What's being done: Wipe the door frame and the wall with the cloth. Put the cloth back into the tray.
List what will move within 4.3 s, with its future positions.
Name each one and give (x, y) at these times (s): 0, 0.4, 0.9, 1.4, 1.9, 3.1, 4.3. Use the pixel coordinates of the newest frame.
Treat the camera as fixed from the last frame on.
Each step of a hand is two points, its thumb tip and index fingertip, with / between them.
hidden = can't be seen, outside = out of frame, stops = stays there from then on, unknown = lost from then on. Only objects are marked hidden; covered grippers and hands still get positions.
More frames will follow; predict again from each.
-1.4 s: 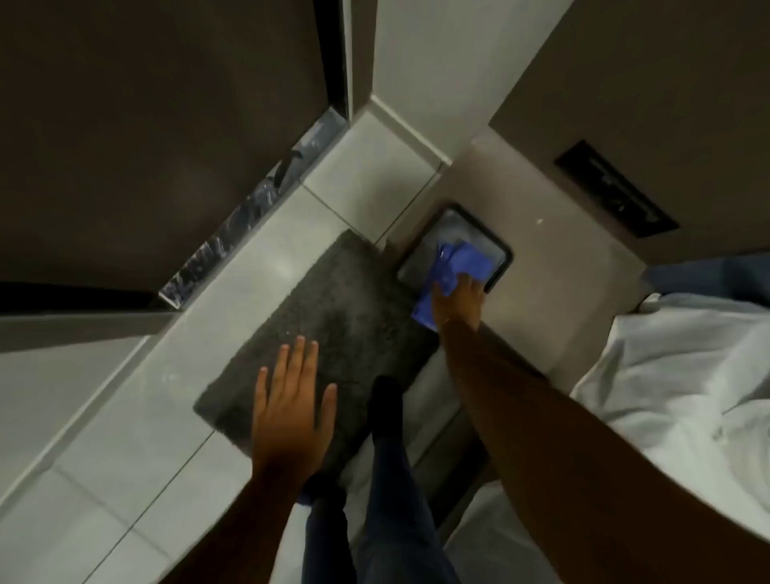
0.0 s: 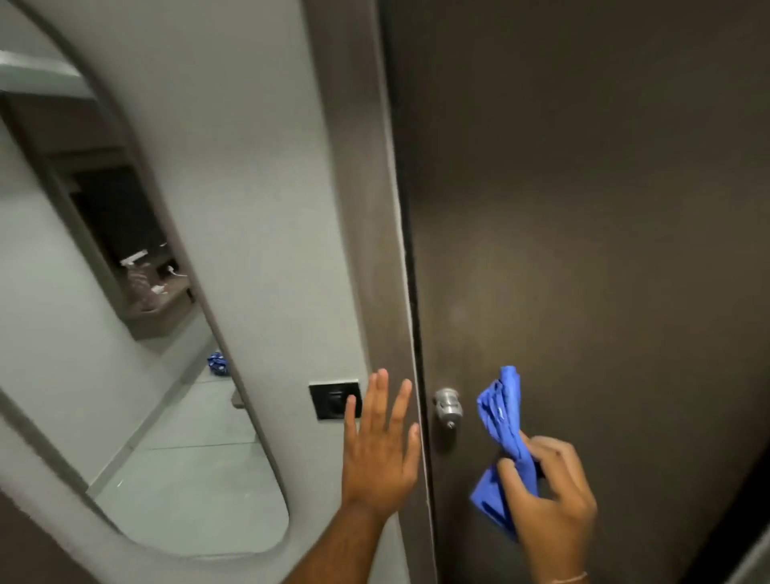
blue cloth: (504, 443) (384, 281) (374, 352) (344, 161) outside (368, 355) outside
left hand: (411, 425)/(397, 375) (316, 236)/(301, 186) (317, 213)/(299, 162) (330, 213)/(301, 165) (320, 214)/(302, 163) (316, 212)/(299, 164) outside
right hand: (511, 459)/(511, 445) (388, 313)/(390, 300) (363, 376)/(375, 339) (324, 198)/(344, 144) outside (389, 372)/(364, 348) outside

